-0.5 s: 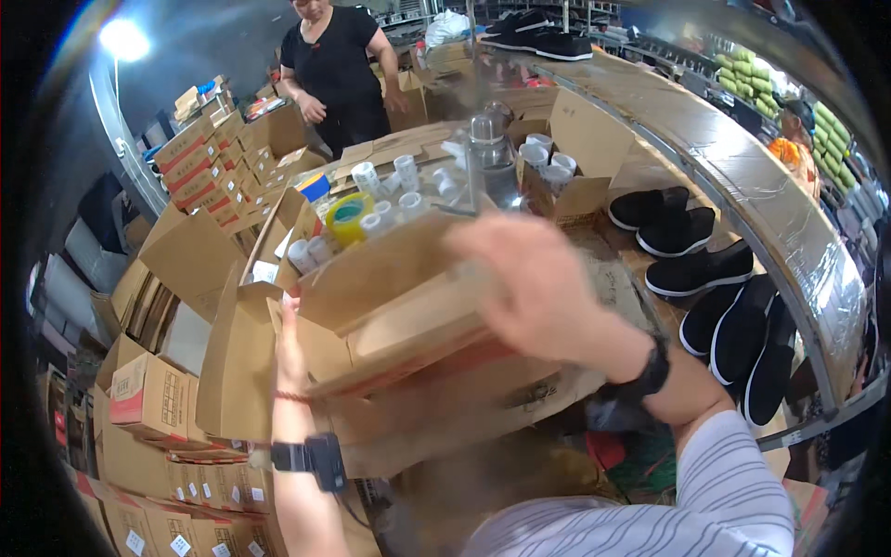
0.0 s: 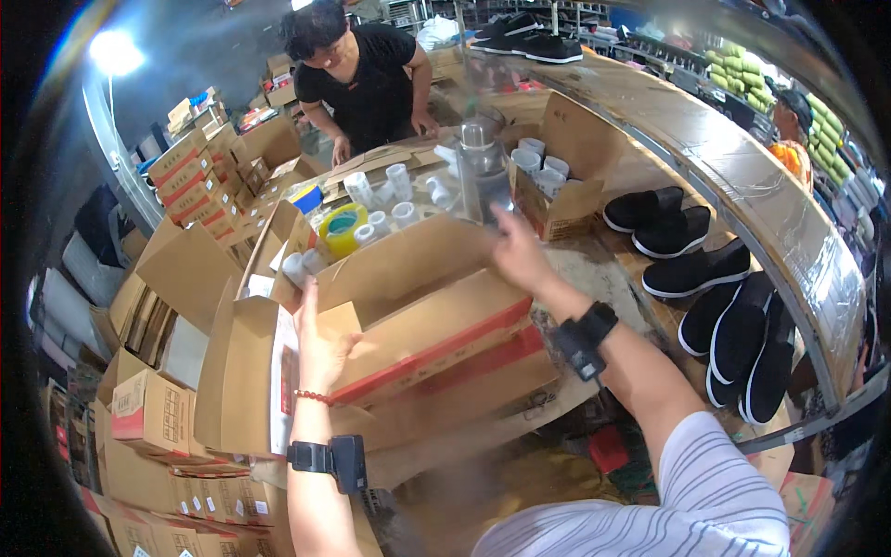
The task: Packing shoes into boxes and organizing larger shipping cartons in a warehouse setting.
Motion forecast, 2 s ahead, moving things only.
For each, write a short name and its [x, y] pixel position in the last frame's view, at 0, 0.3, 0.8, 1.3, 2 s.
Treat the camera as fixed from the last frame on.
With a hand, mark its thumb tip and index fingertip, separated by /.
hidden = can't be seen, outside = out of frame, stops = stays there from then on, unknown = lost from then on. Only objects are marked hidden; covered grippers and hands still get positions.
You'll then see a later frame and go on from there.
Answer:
brown shoebox with red stripe: [415, 313] [433, 336] [424, 340] stops
black slip-on shoe with white sole: [696, 270] [696, 270] [696, 270] [684, 274] [675, 274]
left hand: [358, 332]/[310, 293] [366, 349]/[335, 307] [384, 355]/[366, 321] stops
right hand: [483, 239]/[488, 210] [472, 295]/[476, 248] [629, 240]/[635, 237] [694, 269]/[701, 264] [738, 309]/[754, 315]

